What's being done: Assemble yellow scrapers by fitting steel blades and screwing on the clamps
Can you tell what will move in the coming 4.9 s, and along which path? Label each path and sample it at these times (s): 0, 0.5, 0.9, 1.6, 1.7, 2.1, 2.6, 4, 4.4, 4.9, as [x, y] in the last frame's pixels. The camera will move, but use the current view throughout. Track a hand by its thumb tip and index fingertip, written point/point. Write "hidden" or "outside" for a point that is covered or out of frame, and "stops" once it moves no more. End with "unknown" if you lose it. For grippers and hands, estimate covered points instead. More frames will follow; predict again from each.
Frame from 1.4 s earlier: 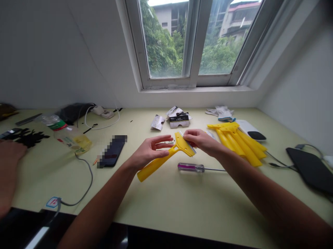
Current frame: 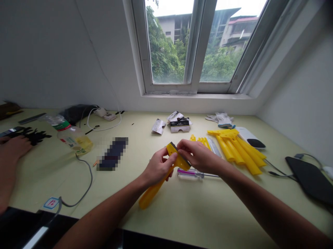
yellow clamp plate: [178, 157] [178, 158] [178, 159] [176, 158] [177, 158] [177, 158] [178, 160] [181, 163] stops
left hand: [178, 153]/[177, 156] [179, 156]/[177, 157] [181, 159]/[178, 158] [180, 158]/[177, 158] [180, 158]/[176, 159] [180, 159]/[177, 159] [180, 158]/[177, 160] [179, 160]/[180, 161] [178, 158]/[179, 160] [182, 164]/[174, 142]

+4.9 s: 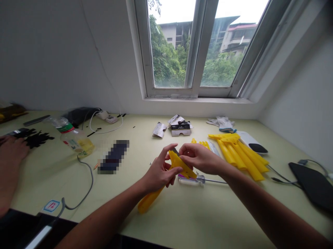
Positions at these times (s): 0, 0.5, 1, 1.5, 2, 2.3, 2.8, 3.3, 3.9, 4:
yellow clamp plate: [182, 165] [182, 173] [183, 177] [182, 175] [182, 176] [181, 175] stops
left hand: [183, 168]/[175, 146] [183, 175]/[176, 172] [181, 177]/[174, 173] [180, 172]/[174, 169] [181, 174]/[175, 171] [180, 174]/[174, 171] [181, 175]/[175, 173] [180, 173]/[174, 170] [180, 169]/[174, 168] [180, 169]/[175, 168]

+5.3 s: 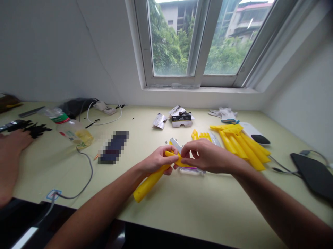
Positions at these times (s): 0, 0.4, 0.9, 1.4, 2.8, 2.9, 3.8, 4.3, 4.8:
steel scraper blade: [177, 147] [181, 151] [185, 156] [185, 156] [182, 155] stops
yellow clamp plate: [178, 160] [192, 142] [181, 151] [180, 152] [191, 149] [191, 148] [192, 137] [184, 145] [186, 144]
left hand: [180, 157]/[177, 157] [181, 161]/[177, 137] [179, 154]/[168, 132] [178, 151]/[168, 132] [180, 151]/[179, 151] stops
right hand: [184, 161]/[185, 163] [193, 143]/[194, 146] [182, 149]/[183, 150] [180, 148]/[184, 153] [183, 155]/[191, 159] [183, 156]/[190, 160] [194, 143]/[189, 141] [189, 146]/[190, 147] [189, 144]/[183, 138]

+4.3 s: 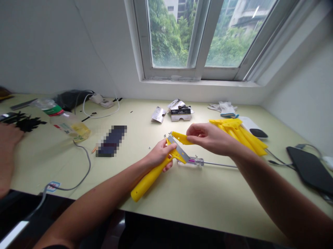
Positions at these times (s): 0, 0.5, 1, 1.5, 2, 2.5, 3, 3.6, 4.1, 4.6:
yellow scraper handle: [155, 173] [155, 173] [155, 174] [156, 174] [156, 176] [155, 173] [158, 158] [160, 154] [139, 137] [138, 137]
steel scraper blade: [179, 149] [179, 150] [180, 150] [184, 157] [181, 149] [178, 143] [183, 136] [180, 135] [152, 107] [145, 107]
yellow clamp plate: [183, 138] [185, 137] [187, 140] [180, 148] [178, 152] [177, 149] [181, 142] [177, 139] [149, 113] [145, 111]
left hand: [178, 143]/[176, 145] [178, 144]/[177, 145] [178, 147]/[177, 146] [173, 146]/[177, 145] [176, 143]/[175, 146] [176, 143]/[175, 144] [176, 145]/[175, 130] [170, 148]/[182, 141] [153, 122]/[150, 113] [147, 116]/[147, 114]
right hand: [188, 139]/[189, 140] [188, 137]/[182, 131] [188, 140]/[183, 134] [181, 145]/[176, 141] [178, 148]/[177, 147] [176, 148]/[179, 147] [179, 143]/[182, 143] [177, 141]/[178, 141] unknown

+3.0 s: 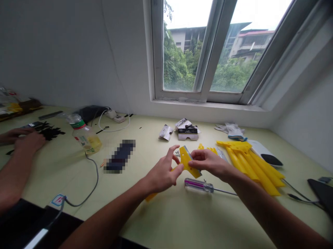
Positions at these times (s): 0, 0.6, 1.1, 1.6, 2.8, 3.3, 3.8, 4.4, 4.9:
yellow scraper handle: [165, 178] [168, 174] [149, 154] [147, 154] [156, 163] [165, 167] [166, 171] [165, 171] [152, 157]
steel scraper blade: [191, 157] [188, 156] [162, 127] [156, 126] [175, 142] [192, 167] [194, 169] [192, 167] [175, 145]
yellow clamp plate: [189, 163] [185, 160] [160, 132] [155, 130] [173, 146] [186, 166] [189, 169] [188, 167] [171, 146]
left hand: [184, 165]/[183, 150] [178, 168]/[190, 162] [163, 140]/[160, 132] [158, 135]/[156, 133] [172, 154]/[172, 148] [178, 166]/[184, 164] [181, 170]/[186, 167] [178, 167]/[185, 165] [165, 150]/[169, 146]

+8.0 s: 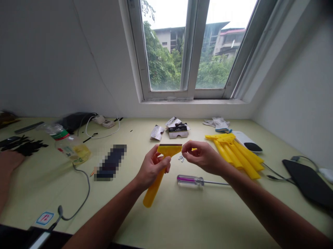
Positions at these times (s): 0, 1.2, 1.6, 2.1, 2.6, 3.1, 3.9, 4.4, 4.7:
purple-handled screwdriver: [199, 181] [199, 181] [199, 181] [199, 181] [199, 181] [199, 181] [212, 162] [227, 137] [221, 137]
left hand: [172, 158]/[169, 152] [172, 158]/[172, 151] [175, 162]/[171, 155] [175, 161]/[171, 156] [174, 161]/[171, 154] [174, 161]/[170, 157] [166, 152]/[162, 148] [168, 154]/[164, 149] [168, 155]/[164, 150]
right hand: [185, 155]/[185, 156] [180, 153]/[182, 151] [179, 155]/[180, 147] [180, 156]/[178, 151] [181, 156]/[179, 149] [179, 157]/[176, 151] [205, 164]/[197, 155] [234, 131]/[251, 119] [228, 133]/[243, 121]

